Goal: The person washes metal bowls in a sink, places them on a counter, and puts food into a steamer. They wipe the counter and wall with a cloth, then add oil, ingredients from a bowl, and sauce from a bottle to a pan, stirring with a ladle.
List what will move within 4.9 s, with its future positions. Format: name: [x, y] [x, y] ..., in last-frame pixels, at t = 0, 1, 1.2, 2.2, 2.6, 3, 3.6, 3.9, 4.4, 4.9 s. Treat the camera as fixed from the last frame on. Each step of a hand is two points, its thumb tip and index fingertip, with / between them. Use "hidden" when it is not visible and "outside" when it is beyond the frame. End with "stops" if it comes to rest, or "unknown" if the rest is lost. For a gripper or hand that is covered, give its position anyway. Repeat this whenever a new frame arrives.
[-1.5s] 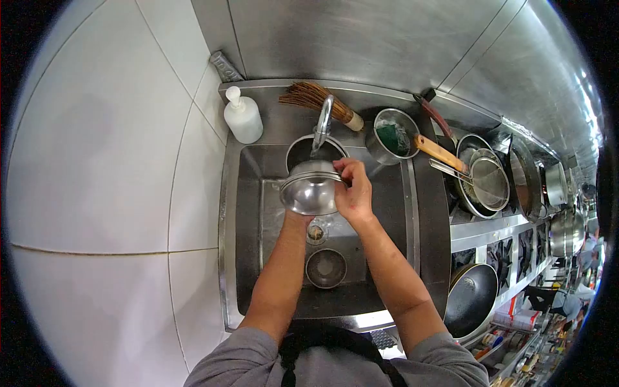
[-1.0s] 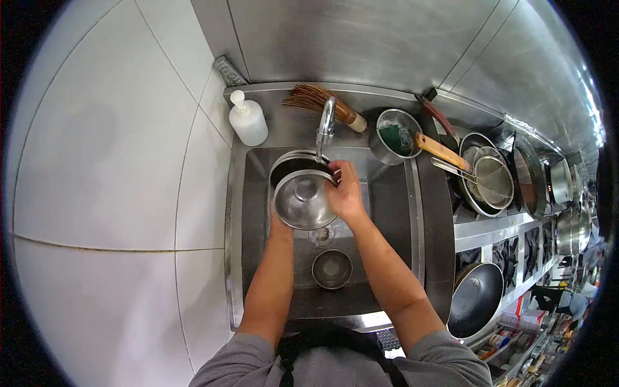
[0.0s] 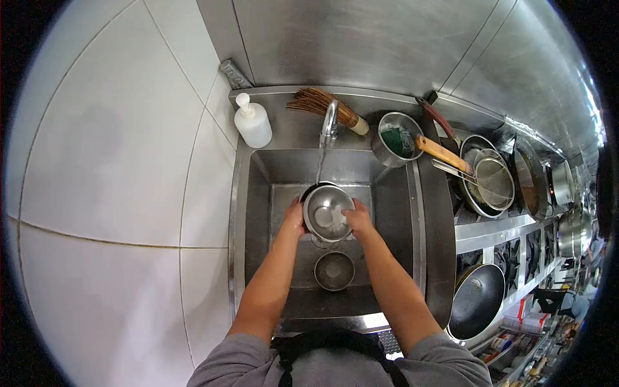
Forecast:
stack of steel bowls: [328, 212] [332, 210] [321, 212] [312, 211] [322, 211] [326, 211] [344, 197] [342, 191] [333, 178] [338, 191]
left hand: [305, 196]/[306, 192] [305, 198]/[316, 196] [299, 202]/[310, 199] [289, 200]/[300, 196] [297, 201]/[309, 198] [305, 198]/[314, 198] [318, 191]/[313, 182] [293, 181]/[313, 183] [341, 168]/[329, 159] [328, 177]/[336, 168]
right hand: [342, 209]/[345, 198] [353, 197]/[355, 185] [343, 200]/[343, 187] [330, 196]/[327, 184] [339, 197]/[341, 188] [345, 199]/[349, 190] [363, 198]/[367, 193] [354, 184]/[359, 183] [326, 185]/[324, 181] [352, 248]/[361, 243]

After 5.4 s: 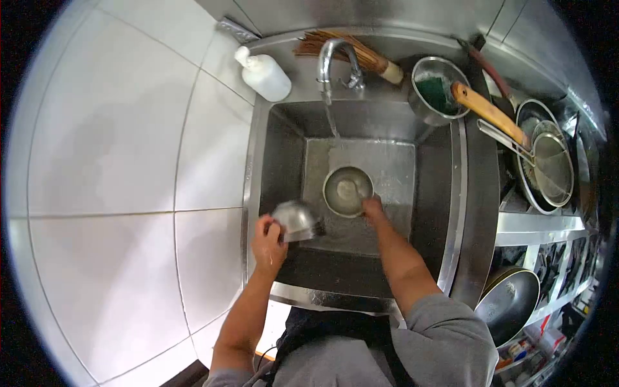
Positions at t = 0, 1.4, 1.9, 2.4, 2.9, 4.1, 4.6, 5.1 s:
stack of steel bowls: [297, 222] [348, 192] [331, 217] [296, 214] [348, 242] outside [407, 385] outside
faucet handle: [355, 83] [355, 83] [353, 90] [346, 100] hidden hidden hidden hidden
left hand: [282, 234]/[278, 229] [291, 217]/[272, 189] [297, 234]/[294, 211] [263, 248]/[259, 226] [334, 292]/[345, 258] outside outside outside
right hand: [358, 201]/[361, 200] [392, 212]/[365, 205] [337, 118]/[341, 91] [381, 236]/[391, 223] [383, 281]/[400, 264] [342, 384]/[336, 382] outside outside

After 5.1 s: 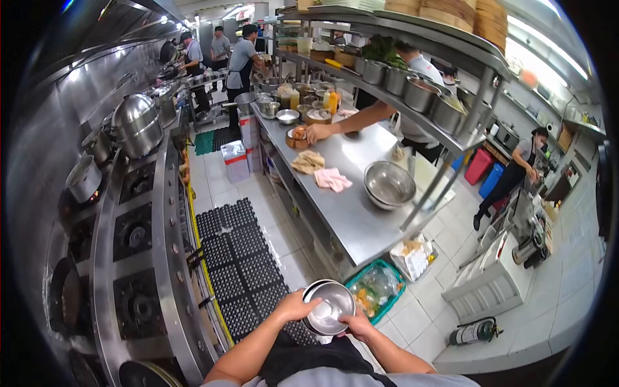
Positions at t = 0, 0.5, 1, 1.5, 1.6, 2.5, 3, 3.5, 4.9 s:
stack of steel bowls: [328, 307] [330, 212] [347, 163] [359, 149] [361, 144] [361, 144] hidden hidden hidden
dark bamboo basket of buns: [318, 118] [318, 118] [318, 118] [318, 118] [318, 118] [320, 117] [328, 107] [255, 100] [168, 91]
domed steel steamer lid: [133, 112] [133, 112] [133, 112] [133, 112] [133, 112] [133, 112] [133, 112] [133, 112] [116, 108]
left hand: [319, 301]/[312, 294] [251, 218]/[250, 220] [188, 239]/[192, 247] [190, 197]/[189, 201] [192, 186]/[191, 190] [288, 125]/[287, 127] [249, 115]/[250, 117] [150, 86]/[145, 88] [108, 90]/[106, 96]
right hand: [339, 318]/[340, 304] [334, 203]/[334, 200] [341, 149]/[343, 151] [346, 129]/[344, 135] [342, 132]/[344, 140] [326, 113]/[325, 116] [336, 100]/[342, 100] [258, 91]/[257, 92] [172, 79]/[172, 80]

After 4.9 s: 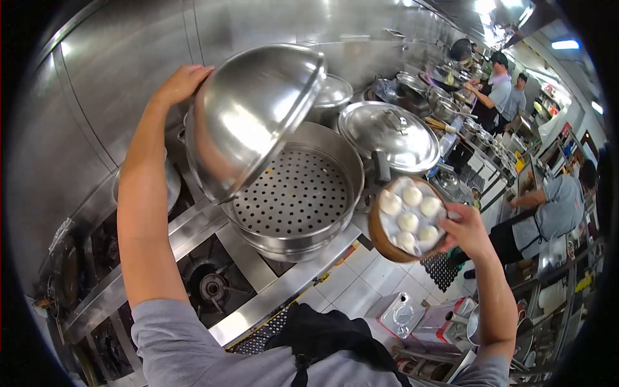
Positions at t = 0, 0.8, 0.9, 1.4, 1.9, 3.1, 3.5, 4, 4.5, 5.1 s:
light bamboo basket of buns: hidden hidden hidden hidden hidden [425, 295] [318, 174] [312, 170] stops
domed steel steamer lid: [251, 118] [269, 122] [272, 124] [305, 162] hidden [286, 146] [265, 120] [266, 127] [308, 160] [351, 224]
left hand: [211, 66]/[207, 80] [216, 61]/[217, 74] [225, 60]/[223, 74] [342, 132]/[328, 127] [504, 245]/[489, 232] [267, 79]/[254, 81] [217, 57]/[218, 70] [235, 61]/[226, 73] [364, 124]/[354, 113] [479, 202]/[459, 193]
right hand: [443, 222]/[442, 211] [316, 156]/[313, 151] [354, 157]/[349, 156] outside unknown

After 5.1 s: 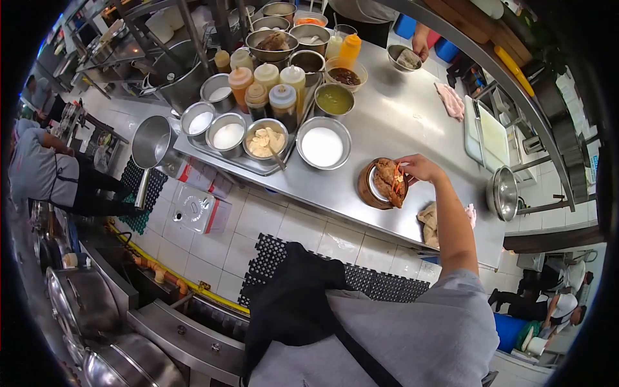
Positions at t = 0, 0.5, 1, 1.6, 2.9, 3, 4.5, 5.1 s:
small bamboo basket with plate of orange seafood: [383, 183] [387, 175] [360, 139] [88, 334] hidden hidden hidden hidden
domed steel steamer lid: [108, 368] [121, 386] [122, 377] outside outside stops
right hand: [402, 167]/[396, 163] [400, 176]/[400, 172] [368, 141]/[366, 128] [75, 364]/[76, 361] [166, 290]/[169, 287] [180, 289]/[182, 286] [434, 374]/[431, 373] [488, 359]/[485, 359]

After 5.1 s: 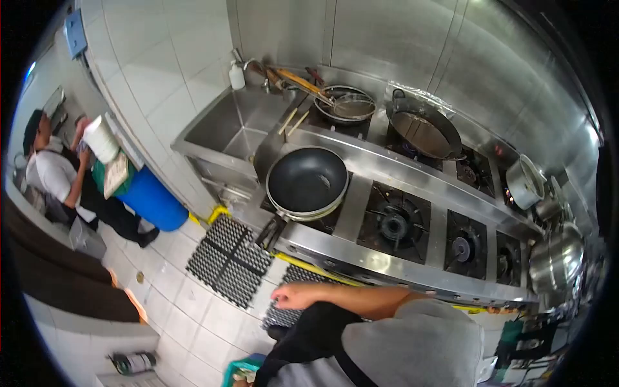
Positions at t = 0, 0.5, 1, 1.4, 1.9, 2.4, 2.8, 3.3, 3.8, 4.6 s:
wooden chopsticks: [299, 122] [299, 122] [299, 122] [300, 115] [308, 94] hidden hidden hidden hidden hidden
left hand: [255, 365]/[256, 369] [193, 291]/[193, 293] [159, 260]/[160, 261] [158, 203]/[160, 208] [181, 150]/[186, 154] [197, 120]/[203, 123] [215, 101]/[222, 103] [220, 105]/[225, 110] [205, 102]/[210, 105] [209, 116]/[208, 122]
right hand: [279, 306]/[274, 298] [214, 246]/[208, 242] [237, 128]/[240, 126] [289, 107]/[295, 120] [293, 83]/[297, 92] [275, 75]/[277, 79] [216, 121]/[220, 126] [208, 144]/[215, 149] [213, 128]/[219, 132] [207, 158]/[211, 160]

